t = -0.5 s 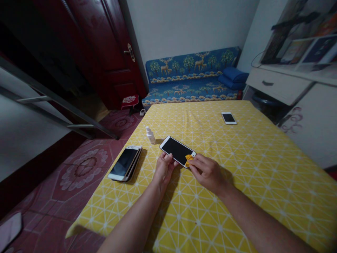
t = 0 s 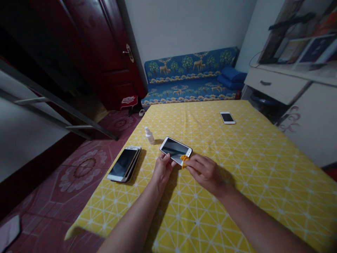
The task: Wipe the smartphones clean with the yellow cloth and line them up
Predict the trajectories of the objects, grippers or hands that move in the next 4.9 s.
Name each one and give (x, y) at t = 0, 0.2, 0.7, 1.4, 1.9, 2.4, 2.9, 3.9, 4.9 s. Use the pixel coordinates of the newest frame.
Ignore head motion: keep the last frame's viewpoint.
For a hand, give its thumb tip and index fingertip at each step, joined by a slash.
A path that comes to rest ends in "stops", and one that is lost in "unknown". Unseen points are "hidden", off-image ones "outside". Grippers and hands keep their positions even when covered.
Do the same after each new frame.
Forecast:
white smartphone with reddish-brown case: (176, 150) (178, 153) (184, 164) (186, 171) (187, 173) (191, 176) (190, 174) (181, 157) (184, 164)
yellow cloth: (184, 160) (188, 161) (190, 157) (197, 154) (196, 154) (196, 149) (195, 151) (176, 173) (194, 154)
left hand: (173, 152)/(171, 152) (174, 153)/(171, 155) (185, 159)/(186, 154) (186, 162)/(197, 166) (188, 163)/(198, 169) (190, 168)/(201, 169) (188, 166)/(198, 166) (177, 152)/(185, 154) (178, 155)/(188, 153)
right hand: (190, 165)/(185, 165) (193, 165)/(188, 163) (197, 161)/(191, 158) (200, 156)/(199, 152) (200, 155)/(195, 150) (202, 153)/(196, 147) (199, 155)/(193, 149) (184, 176)/(175, 178) (200, 156)/(193, 153)

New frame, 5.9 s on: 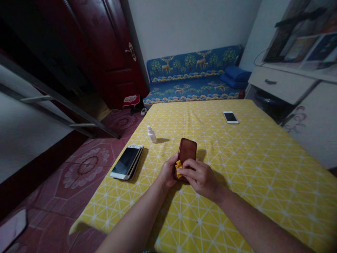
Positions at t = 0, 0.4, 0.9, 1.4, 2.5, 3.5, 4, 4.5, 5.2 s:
white smartphone with reddish-brown case: (186, 157) (177, 154) (175, 152) (187, 154) (214, 135) (251, 124) (248, 121) (245, 119) (245, 119)
yellow cloth: (179, 169) (179, 172) (195, 156) (201, 161) stops
left hand: (181, 154)/(186, 155) (171, 149)/(182, 146) (167, 147)/(176, 141) (191, 167)/(189, 150) (188, 165)/(193, 150) (190, 165)/(193, 155) (191, 166)/(194, 157) stops
right hand: (185, 172)/(177, 172) (186, 175)/(178, 177) (199, 157)/(194, 155) (206, 154)/(197, 149) (229, 140)/(231, 140) (258, 123)/(255, 126) unknown

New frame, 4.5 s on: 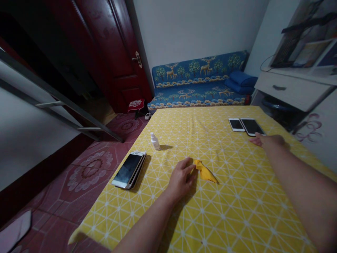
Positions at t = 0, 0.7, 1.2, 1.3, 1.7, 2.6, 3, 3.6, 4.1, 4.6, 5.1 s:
white smartphone with black screen: (128, 169) (128, 169) (128, 169) (128, 169) (128, 169) (128, 169) (128, 169) (128, 169) (128, 169) (133, 165) (145, 164)
left hand: (194, 175)/(198, 166) (193, 176)/(198, 167) (194, 176)/(198, 168) (194, 176)/(198, 168) (195, 174)/(199, 168) (194, 175)/(199, 169) (194, 175)/(199, 168) (194, 174)/(200, 168) (171, 169)/(174, 158) (136, 169)/(124, 156) (151, 169)/(140, 153)
right hand: (259, 124)/(255, 127) (248, 139)/(251, 139) unknown

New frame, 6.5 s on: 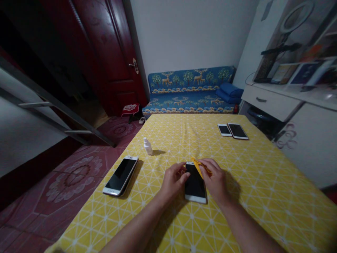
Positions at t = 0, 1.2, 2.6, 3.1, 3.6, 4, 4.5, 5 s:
yellow cloth: (201, 168) (183, 180) (192, 164) (187, 166) (184, 185) (184, 173) (186, 165) (187, 187)
left hand: (190, 174)/(188, 164) (182, 181)/(184, 174) (201, 178)/(203, 176) (196, 182)/(199, 179) (190, 210)/(198, 199) (193, 190)/(197, 183) (197, 179)/(199, 177) (194, 212)/(203, 204)
right hand: (202, 165)/(197, 162) (203, 205)/(196, 164) (201, 207)/(201, 160) (200, 205)/(198, 161) (200, 207)/(198, 161) (200, 207)/(198, 161) (199, 205)/(197, 161) (199, 204)/(196, 161)

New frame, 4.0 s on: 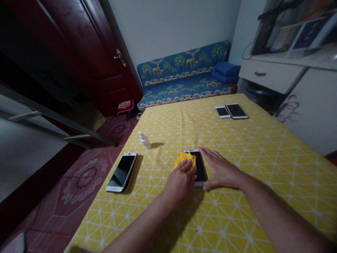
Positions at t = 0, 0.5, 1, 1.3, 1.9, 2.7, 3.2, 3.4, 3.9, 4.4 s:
yellow cloth: (185, 161) (186, 153) (188, 173) (193, 169) (190, 154) (181, 167) (181, 173) (182, 167) (182, 153) (183, 161)
left hand: (196, 176)/(199, 168) (198, 165)/(200, 163) (198, 196)/(206, 187) (202, 189)/(210, 181) (199, 166)/(203, 163) (189, 184)/(193, 173) (191, 197)/(194, 180) (195, 185)/(195, 171) (192, 164)/(193, 157) (174, 155)/(178, 154)

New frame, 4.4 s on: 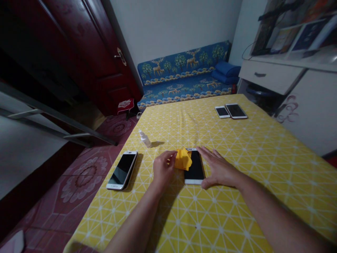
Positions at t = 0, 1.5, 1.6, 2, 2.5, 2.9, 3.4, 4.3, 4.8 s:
yellow cloth: (183, 160) (182, 160) (182, 160) (182, 159) (187, 164) (188, 175) (189, 180) (188, 178) (182, 166)
white smartphone with black screen: (194, 167) (194, 166) (194, 166) (193, 166) (195, 166) (193, 165) (192, 164) (189, 162) (193, 157)

